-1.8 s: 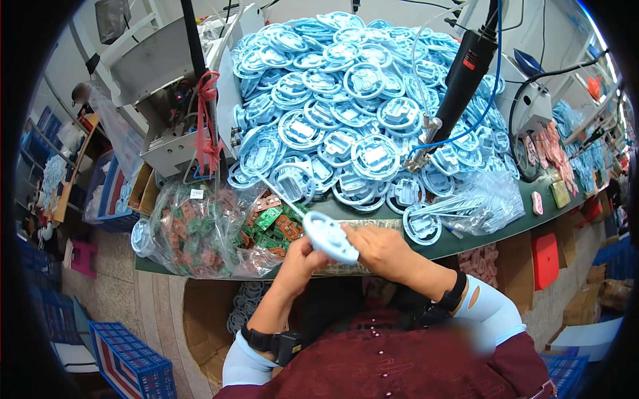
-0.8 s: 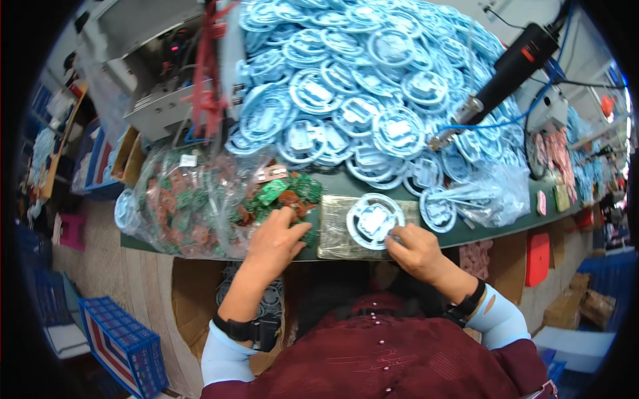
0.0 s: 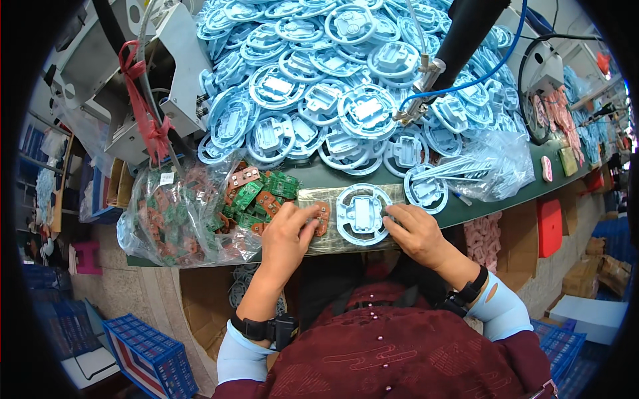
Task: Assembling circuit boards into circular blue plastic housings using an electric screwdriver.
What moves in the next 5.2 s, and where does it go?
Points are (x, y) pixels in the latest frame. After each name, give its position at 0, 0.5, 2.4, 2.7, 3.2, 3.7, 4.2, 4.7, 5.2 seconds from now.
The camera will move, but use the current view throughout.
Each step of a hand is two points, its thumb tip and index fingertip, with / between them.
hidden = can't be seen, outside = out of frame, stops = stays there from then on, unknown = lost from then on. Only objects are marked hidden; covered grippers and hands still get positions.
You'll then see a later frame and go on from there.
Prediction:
brown circuit board: (321, 218) (341, 220) (348, 217) stops
black electric screwdriver: (462, 35) (462, 35) (462, 35) (462, 35) (462, 35) (462, 35) (462, 35) (481, 53) (526, 78)
left hand: (315, 222)/(313, 211) (340, 225)/(342, 216) (359, 248)/(347, 212) (359, 249)/(350, 213) (360, 249)/(352, 213) (360, 250)/(353, 213) (358, 250)/(354, 213) (364, 240)/(355, 213) unknown
right hand: (395, 232)/(390, 219) (386, 237)/(379, 225) (412, 216)/(412, 211) (404, 217)/(404, 212) (403, 214)/(402, 208) (398, 219)/(399, 212) (481, 63)/(482, 34) (445, 59)/(427, 10) (506, 61)/outside

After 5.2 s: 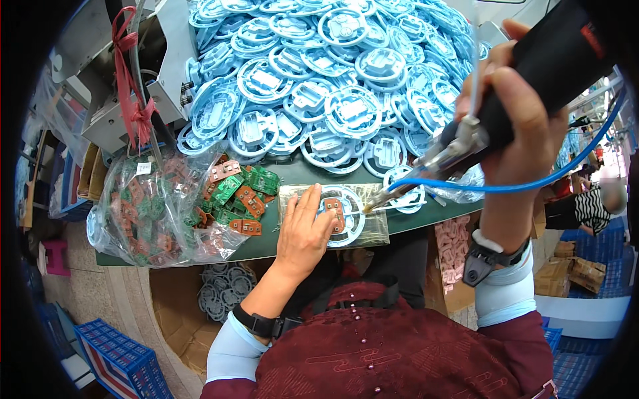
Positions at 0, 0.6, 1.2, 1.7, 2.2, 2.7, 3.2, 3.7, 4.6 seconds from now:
black electric screwdriver: (519, 90) (469, 94) (458, 81) (448, 63) (451, 69) (507, 107) (481, 108) (477, 110) (488, 115)
right hand: (506, 75)/(497, 22) (413, 104)/(420, 49) (394, 110)/(401, 58) (391, 79)/(398, 23) (392, 85)/(406, 40) (432, 123)/(439, 45) (410, 130)/(425, 59) (382, 161)/(402, 88) (417, 135)/(434, 82)

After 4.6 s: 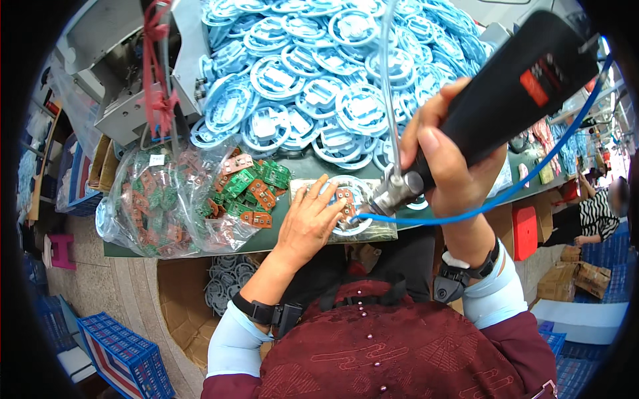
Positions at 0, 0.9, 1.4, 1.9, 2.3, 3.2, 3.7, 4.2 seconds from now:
round blue housing base: (345, 205) (344, 209) (342, 211) (339, 213) (342, 218) (338, 219) (343, 216) (344, 217)
thin blue antenna rod: hidden (405, 200) (416, 193) (397, 195) (395, 200) stops
round blue housing cover: (353, 28) (353, 28) (353, 28) (353, 28) (382, 28) (344, 204) (339, 209) hidden
black electric screwdriver: (489, 110) (473, 61) (460, 36) stops
left hand: (337, 218)/(344, 201) (299, 164)/(286, 169) (326, 200)/(313, 178) (329, 215)/(314, 185) (330, 223)/(319, 192) (322, 213)/(323, 203) stops
right hand: (423, 130)/(438, 80) (433, 78)/(449, 61) (442, 69)/(444, 67) (382, 26)/(377, 41) (410, 35)/(409, 37) (349, 223)/(340, 178) (354, 247)/(336, 189) unknown

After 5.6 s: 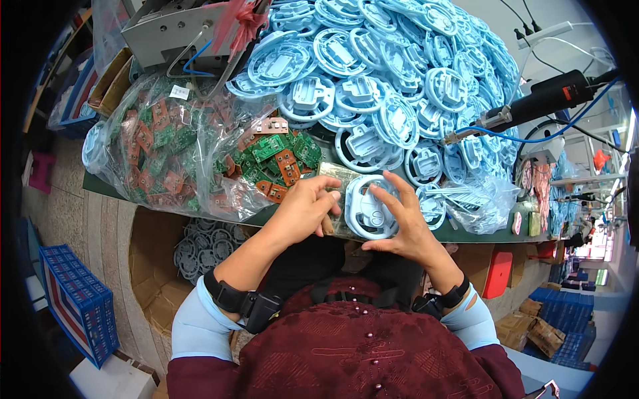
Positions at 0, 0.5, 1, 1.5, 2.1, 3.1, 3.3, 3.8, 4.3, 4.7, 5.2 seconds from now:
round blue housing base: (370, 210) (370, 209) (369, 209) (369, 211) (384, 186) (365, 208) stops
thin blue antenna rod: hidden (426, 212) (425, 212) (423, 208) (434, 178) (411, 211) stops
round blue housing cover: (372, 206) (370, 205) (370, 205) (370, 206) (389, 192) hidden hidden hidden hidden hidden hidden
black electric screwdriver: (534, 104) (534, 104) (534, 104) (534, 104) (534, 104) (564, 139) (543, 123) (534, 114) (541, 118) (535, 115) (521, 112)
left hand: (336, 192)/(339, 184) (344, 204)/(349, 194) (342, 205)/(348, 193) (354, 208)/(350, 194) (355, 198)/(360, 181) (356, 237)/(356, 174) (356, 237)/(348, 162) (360, 226)/(349, 164) (347, 189)/(342, 179) (353, 189)/(354, 175) (357, 231)/(361, 167)
right hand: (367, 247)/(373, 188) (365, 246)/(367, 188) (363, 247)/(367, 189) (351, 241)/(361, 192) (524, 138)/(537, 118) (558, 121)/(557, 84) (511, 109)/(520, 71) (509, 99)/(515, 67) (525, 101)/(526, 67) (525, 97)/(526, 64) (500, 101)/(510, 68)

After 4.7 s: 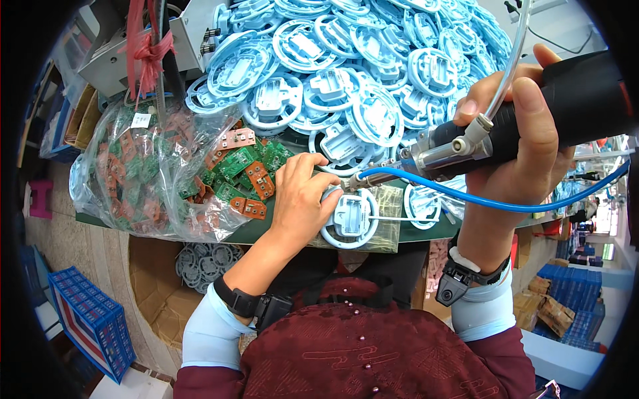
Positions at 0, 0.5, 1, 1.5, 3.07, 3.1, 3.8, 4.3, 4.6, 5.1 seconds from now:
round blue housing base: (349, 216) (349, 215) (349, 216) (347, 216) (352, 203) (352, 203) (353, 201) (355, 200) (346, 209) (338, 206)
thin blue antenna rod: (403, 219) (404, 218) (405, 220) (399, 217) (389, 204) (388, 203) (390, 202) (390, 202) (393, 213) (398, 231)
black electric screwdriver: (544, 113) (525, 107) (549, 114) (513, 114) (574, 186) (570, 183) (586, 192) (557, 207) (552, 200) (558, 179)
left hand: (335, 194)/(334, 180) (343, 239)/(337, 174) (343, 238)/(324, 168) (342, 236)/(333, 182) (344, 234)/(347, 180) (344, 234)/(347, 179) (348, 233)/(349, 177) (354, 240)/(351, 180) (339, 241)/(343, 183) (358, 239)/(369, 220)
right hand: (530, 89)/(529, 42) (496, 94)/(507, 47) (529, 93)/(534, 39) (434, 118)/(468, 44) (553, 180)/(575, 121) (548, 181)/(571, 122) (569, 179)/(582, 119) (496, 207)/(528, 135) (494, 201)/(528, 123) (542, 171)/(556, 117)

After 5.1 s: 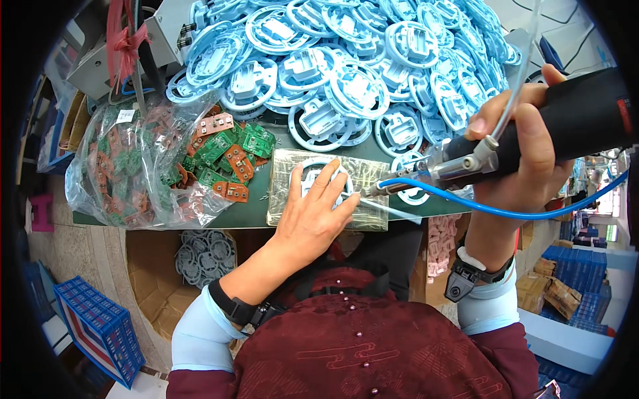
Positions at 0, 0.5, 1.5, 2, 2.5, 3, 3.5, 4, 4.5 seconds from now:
round blue housing base: (321, 186) (317, 189) (317, 198) (308, 210) (344, 175) (343, 163) (362, 148) (300, 206) (178, 288)
thin blue antenna rod: (386, 208) (381, 227) (395, 234) (368, 292) (420, 230) (378, 226) (405, 243) (397, 271) (210, 261)
round blue housing cover: hidden hidden (323, 202) (312, 205) (345, 173) (344, 158) (362, 146) (303, 202) (178, 288)
black electric screwdriver: (549, 125) (533, 121) (551, 50) stops
left hand: (345, 219)/(355, 198) (342, 218)/(355, 201) (298, 220)/(310, 178) (291, 220)/(297, 202) (318, 225)/(284, 155) (290, 199)/(296, 168) (287, 202)/(291, 172) (300, 230)/(301, 201) (178, 282)/(173, 278)
right hand: (528, 113)/(536, 59) (477, 114)/(500, 64) (498, 167)/(527, 143) (332, 247)/(347, 226) (378, 171)/(366, 190) (369, 187)/(352, 187) (372, 183)/(376, 178) (320, 236)/(333, 222) (261, 89)/(252, 73)

